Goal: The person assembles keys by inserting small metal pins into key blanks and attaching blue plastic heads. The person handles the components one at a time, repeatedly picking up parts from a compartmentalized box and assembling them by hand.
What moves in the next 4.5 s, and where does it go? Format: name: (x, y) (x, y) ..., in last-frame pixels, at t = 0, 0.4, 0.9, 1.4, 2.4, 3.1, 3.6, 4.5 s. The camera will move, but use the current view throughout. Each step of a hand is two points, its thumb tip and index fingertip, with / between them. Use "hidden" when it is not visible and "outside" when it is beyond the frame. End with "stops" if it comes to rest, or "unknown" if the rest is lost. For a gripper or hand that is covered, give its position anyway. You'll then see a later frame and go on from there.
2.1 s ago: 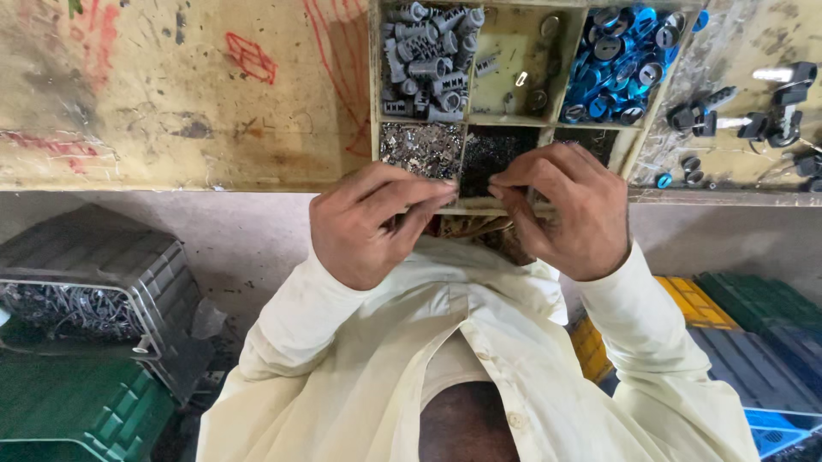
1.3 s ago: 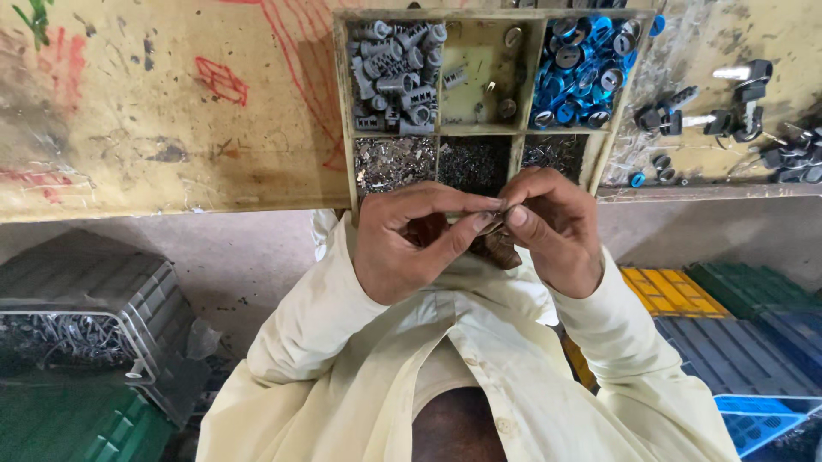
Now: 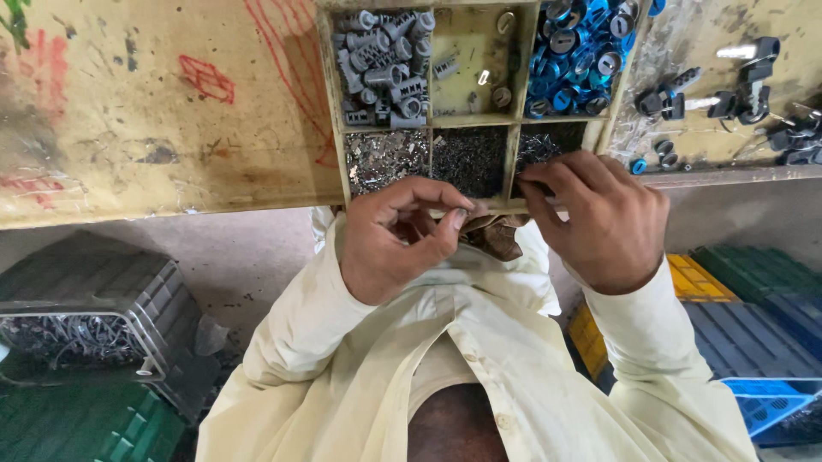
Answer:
gray plastic lock cylinder: hidden hidden hidden hidden (362, 123) (473, 231) (459, 230) (505, 251)
tiny metal shutter plate: (464, 212) (485, 218) (507, 210) (484, 202) (357, 201) (458, 230) (448, 221) hidden
left hand: (457, 224)/(462, 207) (471, 231)/(477, 216) (489, 211)/(508, 205) (464, 207)/(483, 205) (350, 213)/(338, 196) (451, 243)/(437, 231) (449, 243)/(424, 223) (482, 270)/(483, 242)
right hand: (530, 178)/(536, 173) (541, 181)/(545, 172) (509, 218)/(537, 220) (486, 209)/(509, 209) (394, 133)/(400, 118) (485, 223)/(475, 209) (475, 221)/(461, 209) (482, 257)/(499, 241)

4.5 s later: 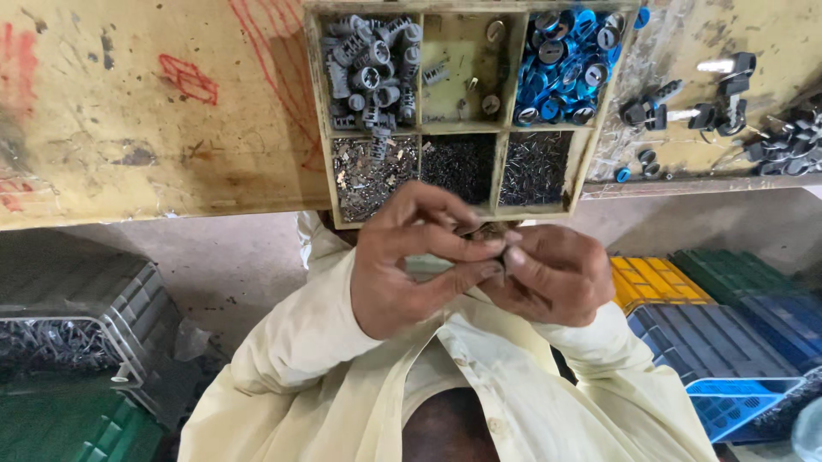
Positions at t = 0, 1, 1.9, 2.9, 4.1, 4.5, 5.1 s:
gray plastic lock cylinder: (506, 257) (496, 232) (486, 261) (465, 237) hidden hidden hidden
blue metal lock cap: hidden (571, 120) (491, 262) (479, 237) hidden hidden hidden
black-headed keys on ring with lock cylinder: (656, 114) (656, 114) (656, 114) (507, 200) hidden hidden hidden
tiny metal shutter plate: hidden hidden hidden hidden hidden (380, 199) (398, 203)
left hand: (483, 276)/(484, 248) (487, 250)/(504, 213) (481, 282)/(493, 266) (465, 254)/(478, 226) (376, 208)/(366, 198) (372, 212)/(369, 200) (382, 218)/(380, 204)
right hand: (482, 262)/(499, 247) (583, 125)/(588, 123) (504, 255)/(504, 247) (517, 240)/(560, 211) (458, 204)/(460, 194) (456, 209)/(448, 201) (454, 212)/(455, 200)

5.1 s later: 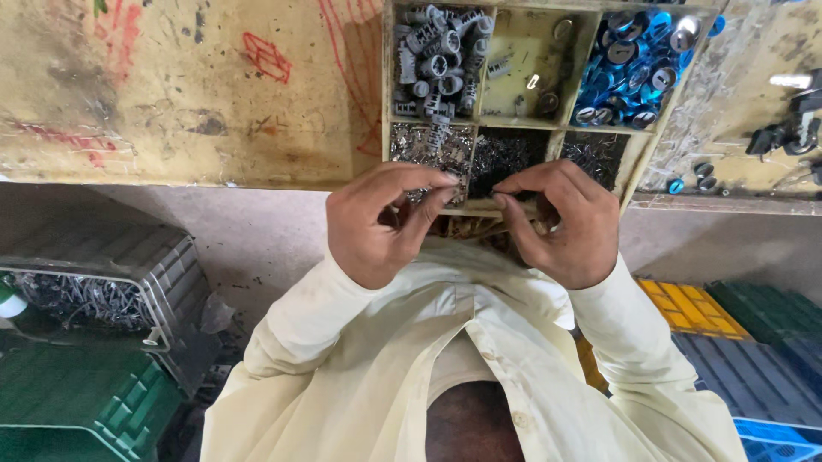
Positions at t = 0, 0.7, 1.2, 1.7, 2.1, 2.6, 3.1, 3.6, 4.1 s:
tiny metal shutter plate: (455, 184) (507, 218) (501, 219) (502, 218) (523, 219) (551, 219) (529, 200) (490, 205) (463, 205)
left hand: (438, 197)/(437, 183) (490, 224)/(501, 206) (487, 228)/(496, 209) (492, 226)/(498, 209) (512, 215)/(522, 199) (531, 221)/(547, 215) (512, 199)/(530, 198) (477, 218)/(478, 214) (452, 226)/(449, 207)
right hand: (505, 200)/(510, 188) (522, 228)/(522, 219) (517, 232)/(523, 214) (529, 186)/(530, 176) (586, 187)/(591, 181) (562, 229)/(588, 225) (536, 204)/(559, 204) (500, 218)/(518, 210) (488, 220)/(470, 209)

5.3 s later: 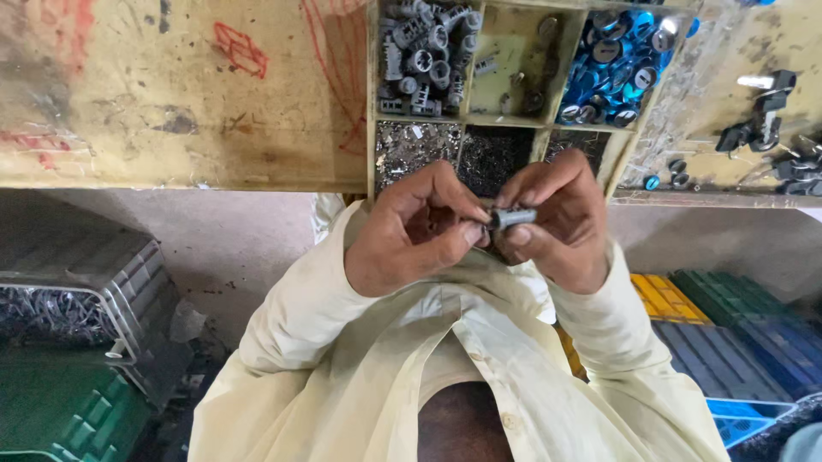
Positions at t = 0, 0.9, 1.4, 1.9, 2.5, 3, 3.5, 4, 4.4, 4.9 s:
gray plastic lock cylinder: (512, 218) (491, 221) (533, 250) (521, 226) (510, 223) (515, 263) (526, 250) (504, 218) (492, 218) (480, 225)
blue metal lock cap: hidden hidden hidden hidden (526, 221) (525, 267) (542, 254) (518, 222) (511, 223) (493, 227)
black-headed keys on ring: (774, 92) (774, 92) (774, 92) (774, 92) (774, 92) (774, 92) (802, 110) (555, 214) (541, 217) (625, 184)
left hand: (467, 233)/(467, 221) (482, 232)/(459, 213) (517, 266)/(525, 236) (507, 245)/(528, 214) (504, 237)/(527, 205) (503, 286)/(526, 269) (530, 272)/(554, 239) (505, 233)/(521, 207) (500, 235)/(514, 211) (483, 244)/(484, 216)
right hand: (516, 233)/(540, 198) (509, 217)/(512, 201) (504, 248)/(538, 246) (604, 131)/(622, 130) (541, 229)/(549, 211) (536, 264)/(554, 247) (795, 109)/outside (550, 235)/(577, 218) (554, 225)/(563, 212) (523, 232)/(524, 209)

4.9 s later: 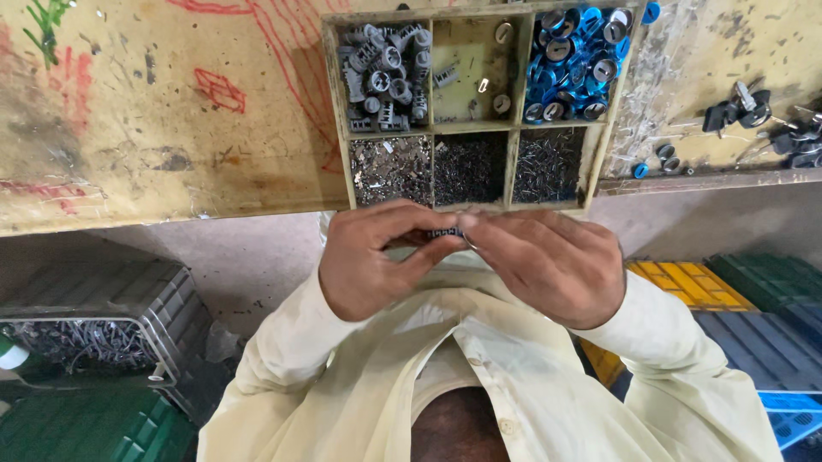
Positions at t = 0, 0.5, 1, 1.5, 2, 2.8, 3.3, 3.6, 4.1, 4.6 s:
gray plastic lock cylinder: (444, 232) (668, 96) (653, 107) stops
blue metal lock cap: (460, 232) (557, 174) (668, 108) stops
black-headed keys on ring: (593, 174) (680, 129) (675, 117) stops
tiny metal shutter plate: hidden hidden hidden hidden (446, 218) (494, 213) (489, 216) (486, 213) (457, 200) (492, 220)
left hand: (452, 250)/(450, 223) (409, 211)/(401, 193) (406, 193)/(401, 178) (394, 225)/(394, 213) (428, 225)/(427, 211) (476, 220)/(492, 205) (470, 218)/(480, 206) (468, 222)/(477, 201) (448, 216)/(443, 196) (484, 238)/(481, 217)
right hand: (486, 234)/(475, 213) (649, 140)/(681, 118) (462, 190)/(461, 179) (477, 202)/(480, 190) (504, 198)/(506, 190) (515, 215)/(509, 207) (508, 218)/(501, 211) (496, 217)/(496, 206) (505, 194)/(509, 182) (540, 183)/(547, 178)

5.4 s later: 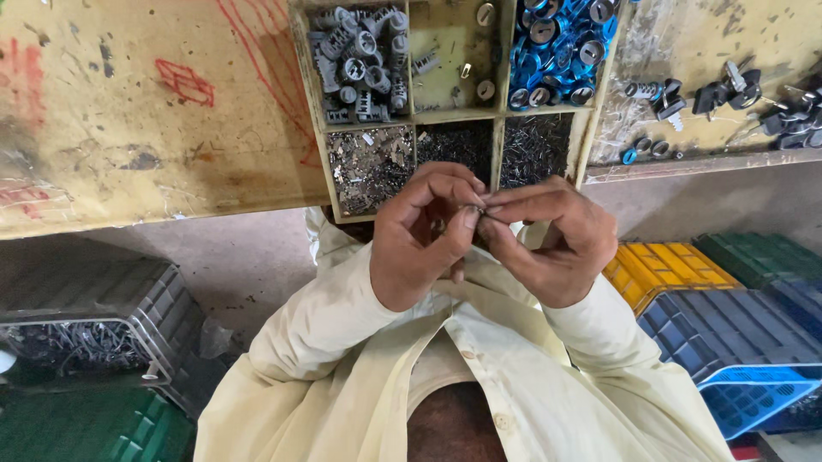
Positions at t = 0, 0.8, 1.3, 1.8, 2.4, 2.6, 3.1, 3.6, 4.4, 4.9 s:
gray plastic lock cylinder: hidden hidden (458, 232) (437, 218) (454, 232) (564, 402) (497, 297) (452, 228) (438, 227) (439, 221)
blue metal lock cap: hidden hidden hidden hidden hidden hidden hidden (490, 210) (465, 218) (456, 220)
tiny metal shutter plate: (480, 208) (351, 222) (440, 230) (428, 209) hidden hidden hidden hidden hidden hidden
left hand: (468, 219)/(473, 205) (342, 228)/(339, 217) (431, 243)/(421, 227) (432, 226)/(412, 211) (457, 276)/(474, 254) (519, 378)/(584, 414) (604, 396)/(660, 433) (444, 242)/(466, 197) (434, 242)/(448, 209) (433, 237)/(445, 205)
right hand: (489, 219)/(508, 212) (340, 99)/(329, 85) (466, 227)/(470, 210) (462, 218)/(450, 208) (533, 102)/(541, 101) (538, 95)/(545, 98) (528, 100)/(526, 101) (492, 212)/(510, 218) (484, 218)/(488, 214) (473, 216)/(469, 212)

